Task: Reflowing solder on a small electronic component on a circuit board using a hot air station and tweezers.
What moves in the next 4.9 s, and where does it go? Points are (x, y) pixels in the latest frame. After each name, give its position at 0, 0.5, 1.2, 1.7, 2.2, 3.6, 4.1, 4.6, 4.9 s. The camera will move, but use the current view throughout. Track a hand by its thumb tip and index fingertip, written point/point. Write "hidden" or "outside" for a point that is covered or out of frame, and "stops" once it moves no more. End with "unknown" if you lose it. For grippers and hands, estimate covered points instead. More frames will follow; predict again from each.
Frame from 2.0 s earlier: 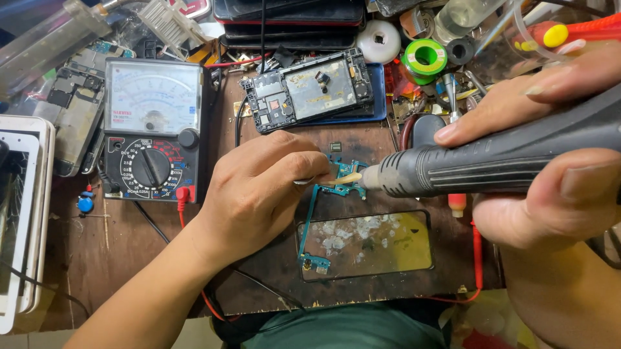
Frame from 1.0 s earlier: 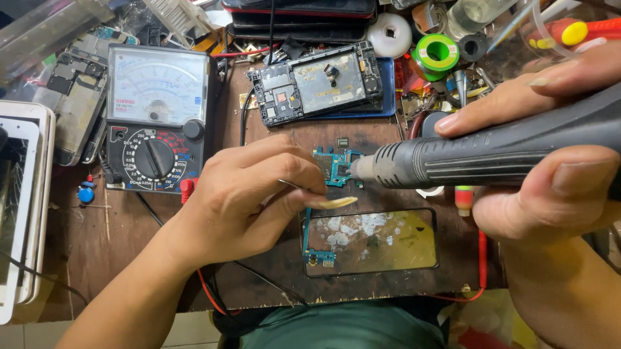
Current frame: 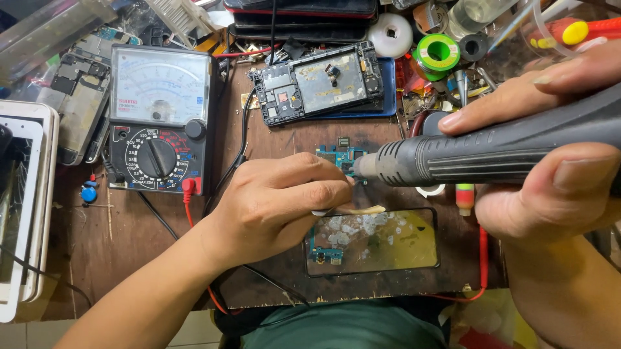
black hot air gun handpiece: (509, 147) (508, 146) (499, 148) (505, 147) (530, 142) (536, 145) stops
metal tweezers: (322, 212) (300, 205) (305, 204) (306, 207) (291, 184) (277, 138) (285, 142) (296, 149) (295, 151)
left hand: (321, 180)/(348, 195) (319, 187)/(333, 190) (318, 221)/(308, 228) (320, 219)/(312, 229) (312, 189)/(309, 196) (287, 133)/(282, 137) (293, 133)/(290, 139) (308, 142)/(307, 151) (310, 145)/(310, 152)
right hand: (591, 149)/(470, 126) (588, 149)/(469, 127) (561, 162)/(458, 121) (581, 147)/(465, 126) (574, 141)/(462, 126) (590, 141)/(465, 119) (568, 136)/(462, 128) (577, 139)/(468, 121) (577, 145)/(462, 123)

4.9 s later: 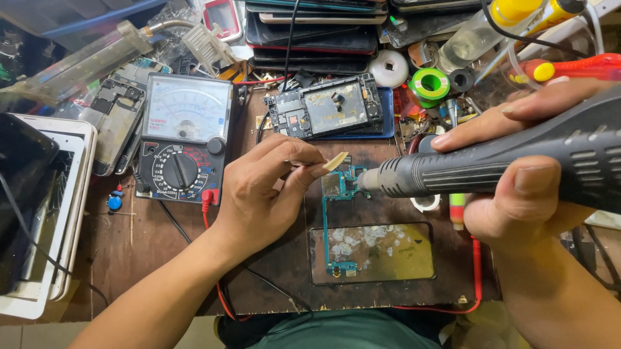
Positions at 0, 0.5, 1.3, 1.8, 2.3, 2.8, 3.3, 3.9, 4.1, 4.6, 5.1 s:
black hot air gun handpiece: (510, 159) (516, 159) (521, 162) (522, 162) (524, 155) (517, 155) (522, 156) (525, 154) (531, 151) stops
metal tweezers: (307, 165) (305, 167) (301, 165) (301, 166) (293, 165) (295, 165) (294, 164) (296, 167) (301, 169) (296, 164) (292, 159)
left hand: (319, 161)/(319, 167) (321, 163)/(320, 169) (316, 161)/(315, 166) (314, 161)/(313, 166) (312, 162)/(311, 164) (310, 159)/(307, 162) (305, 161)/(302, 162) (307, 163)/(306, 166) (311, 165)/(309, 169) (306, 160)/(302, 162) (305, 160)/(287, 148)
right hand: (533, 161)/(450, 144) (521, 167)/(461, 157) (519, 171)/(463, 156) (520, 169)/(471, 153) (526, 161)/(467, 151) (534, 159)/(451, 146) (526, 167)/(446, 153) (510, 155)/(481, 153) (512, 153)/(502, 116) (506, 158)/(489, 118) (517, 150)/(502, 114)

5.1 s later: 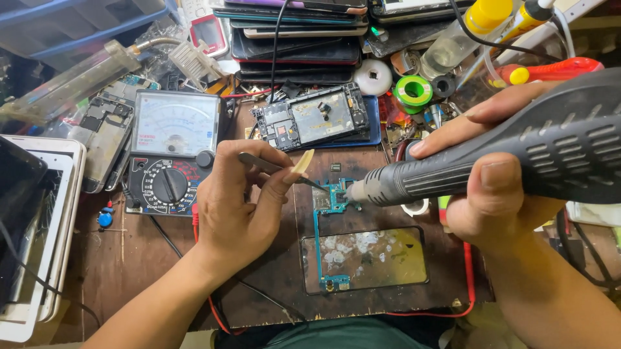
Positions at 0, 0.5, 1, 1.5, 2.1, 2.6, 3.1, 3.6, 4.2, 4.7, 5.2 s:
black hot air gun handpiece: (503, 150) (515, 152) (523, 154) (525, 151) (541, 149) (514, 147) (500, 150) (499, 154) (502, 157) (499, 151) (496, 151)
metal tweezers: (278, 170) (277, 171) (275, 172) (271, 177) (268, 184) (274, 181) (290, 185) (287, 185) (283, 182) (286, 181) (290, 183)
left hand: (290, 170)/(272, 159) (286, 169)/(269, 159) (284, 172)/(268, 160) (281, 176)/(263, 166) (282, 181)/(259, 173) (287, 178)/(269, 169) (303, 186)/(292, 176) (302, 185)/(290, 175) (299, 184)/(283, 171) (300, 181)/(283, 169) (304, 185)/(290, 174)
right hand: (487, 154)/(476, 119) (481, 157)/(495, 109) (475, 162)/(449, 142) (493, 156)/(440, 162) (498, 153)/(492, 106) (496, 151)/(458, 144) (484, 151)/(466, 132) (487, 155)/(463, 160) (484, 160)/(426, 165) (493, 152)/(449, 161) (488, 150)/(434, 170)

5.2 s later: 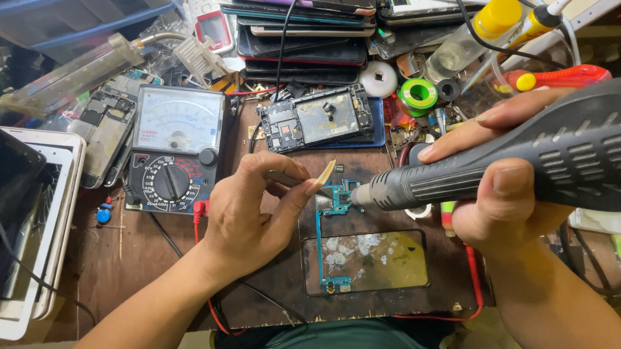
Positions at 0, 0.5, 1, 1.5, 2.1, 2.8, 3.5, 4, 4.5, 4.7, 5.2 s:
black hot air gun handpiece: (506, 155) (508, 152) (508, 154) (506, 159) (512, 157) (516, 153) (506, 159) (511, 155) stops
right hand: (500, 154)/(441, 174) (502, 153)/(450, 170) (503, 156)/(490, 125) (497, 163)/(479, 136) (508, 155)/(473, 155) (504, 157)/(496, 128) (499, 157)/(474, 159) (502, 160)/(492, 126) (495, 162)/(477, 133) (499, 157)/(492, 122) (499, 158)/(469, 145)

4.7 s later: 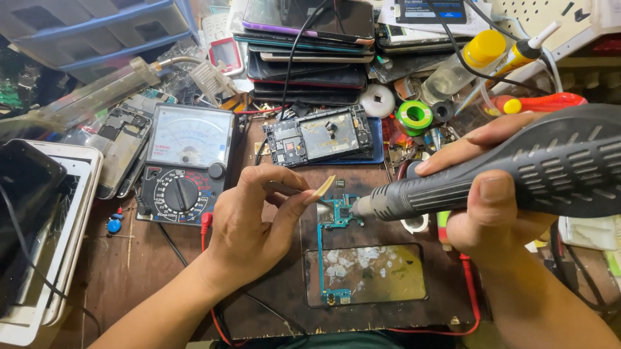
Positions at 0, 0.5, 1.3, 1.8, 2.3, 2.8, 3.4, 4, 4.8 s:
metal tweezers: (292, 192) (292, 193) (295, 191) (301, 194) stops
left hand: (309, 193)/(294, 182) (308, 195)/(294, 183) (311, 195)/(289, 176) (317, 199)/(295, 182) (318, 200)/(296, 182) stops
right hand: (486, 169)/(481, 138) (486, 170)/(461, 159) (495, 170)/(467, 163) (493, 164)/(483, 133) (490, 172)/(454, 193) (489, 162)/(480, 139) (493, 164)/(459, 169) (487, 168)/(461, 175) (484, 167)/(447, 193)

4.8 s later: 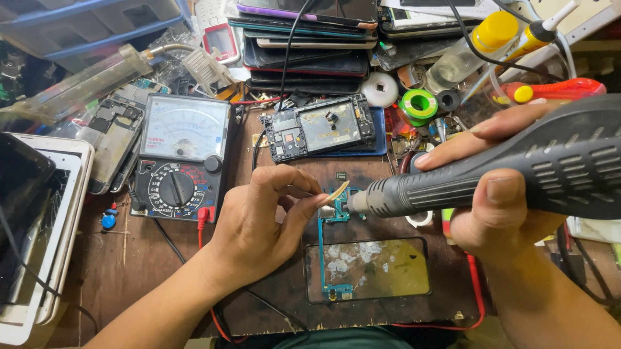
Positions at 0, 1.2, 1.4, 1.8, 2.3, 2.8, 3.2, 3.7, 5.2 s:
black hot air gun handpiece: (505, 167) (504, 167) (504, 169) (506, 168) (508, 162) (505, 164) (509, 159) (507, 166) (514, 156)
right hand: (493, 161)/(453, 189) (495, 168)/(451, 192) (492, 170)/(450, 189) (494, 166)/(478, 152) (500, 159)/(489, 128) (496, 161)/(477, 152) (502, 159)/(481, 134) (500, 164)/(473, 163) (508, 160)/(481, 150)

